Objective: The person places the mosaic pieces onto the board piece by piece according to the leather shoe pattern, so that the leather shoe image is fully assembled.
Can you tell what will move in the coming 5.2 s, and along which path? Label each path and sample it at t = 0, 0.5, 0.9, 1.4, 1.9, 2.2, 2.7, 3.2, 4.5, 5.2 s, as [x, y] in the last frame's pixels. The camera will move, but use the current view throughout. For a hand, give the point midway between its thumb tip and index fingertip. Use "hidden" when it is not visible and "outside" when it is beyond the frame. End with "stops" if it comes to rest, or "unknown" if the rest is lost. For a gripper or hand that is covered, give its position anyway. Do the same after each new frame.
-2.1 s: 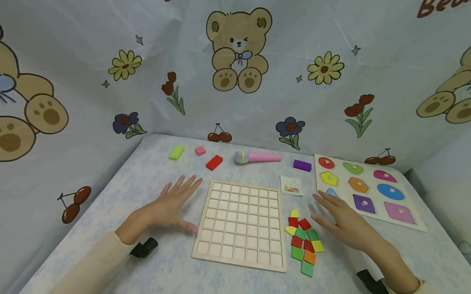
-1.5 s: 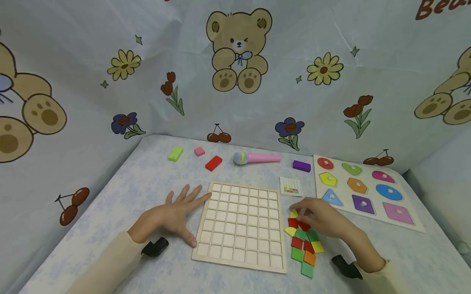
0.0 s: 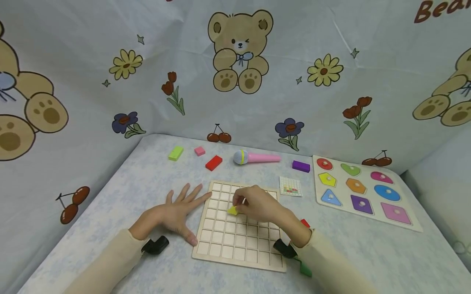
yellow quarter-circle mosaic tile: [233, 211] [221, 216] stops
yellow quarter-circle mosaic tile: [290, 231] [290, 231] [290, 231] [290, 231] [289, 229] [290, 229] [292, 226] [285, 225] [258, 211] [246, 215]
right hand: [238, 209] [227, 213] [230, 214] [281, 223] [292, 235] [293, 234] [293, 230] [286, 223] [258, 216] [248, 214]

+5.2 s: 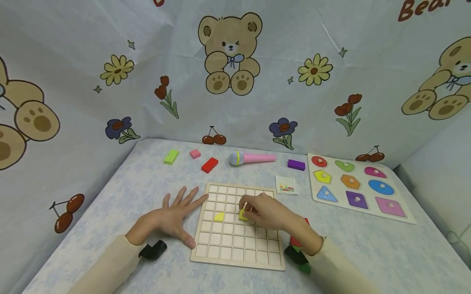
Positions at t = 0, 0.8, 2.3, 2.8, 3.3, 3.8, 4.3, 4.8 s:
yellow square mosaic tile: hidden hidden [314, 243] [313, 240] [287, 230] [255, 225] [230, 228] [228, 228]
right hand: [245, 214] [245, 220] [317, 248] [316, 245] [289, 235] [259, 230] [234, 231] [232, 233]

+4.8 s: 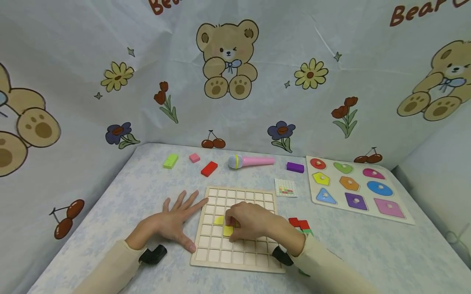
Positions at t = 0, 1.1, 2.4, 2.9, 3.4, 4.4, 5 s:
orange square mosaic tile: [307, 256] [307, 256] [307, 256] [306, 253] [309, 254] [284, 242] [245, 231]
right hand: [232, 235] [281, 241] [309, 263] [308, 259] [309, 260] [283, 247] [245, 234]

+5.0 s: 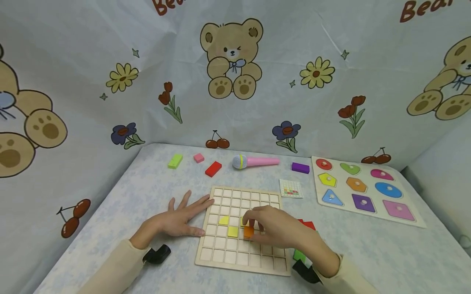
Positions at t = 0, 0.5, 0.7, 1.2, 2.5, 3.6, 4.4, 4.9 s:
orange square mosaic tile: [249, 233] [229, 231] [225, 231] stops
right hand: [249, 235] [231, 233] [228, 234] [224, 235] [275, 234] [316, 235] [318, 238] [318, 239]

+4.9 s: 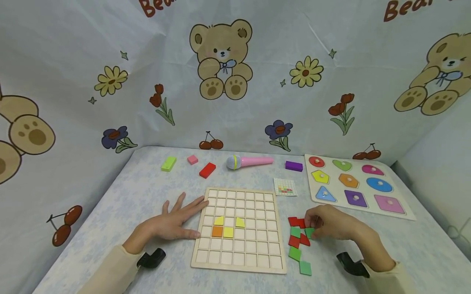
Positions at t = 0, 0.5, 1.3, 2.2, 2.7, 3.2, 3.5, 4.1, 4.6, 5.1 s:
green square mosaic tile: [309, 233] [309, 233] [295, 229] [238, 232] [221, 242] [214, 243] stops
right hand: [312, 236] [313, 236] [297, 232] [240, 236] [225, 245] [219, 247] [218, 248] [219, 247] [218, 245] [220, 248]

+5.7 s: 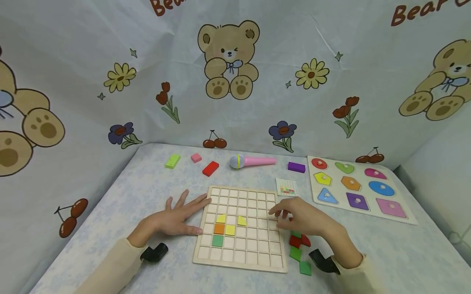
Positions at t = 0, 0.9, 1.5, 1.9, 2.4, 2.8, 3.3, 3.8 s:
red square mosaic tile: [294, 221] [294, 219] [265, 215] [237, 228] [229, 240] stops
right hand: [275, 221] [297, 221] [269, 216] [240, 227] [231, 236] [235, 237] [276, 223] [304, 228]

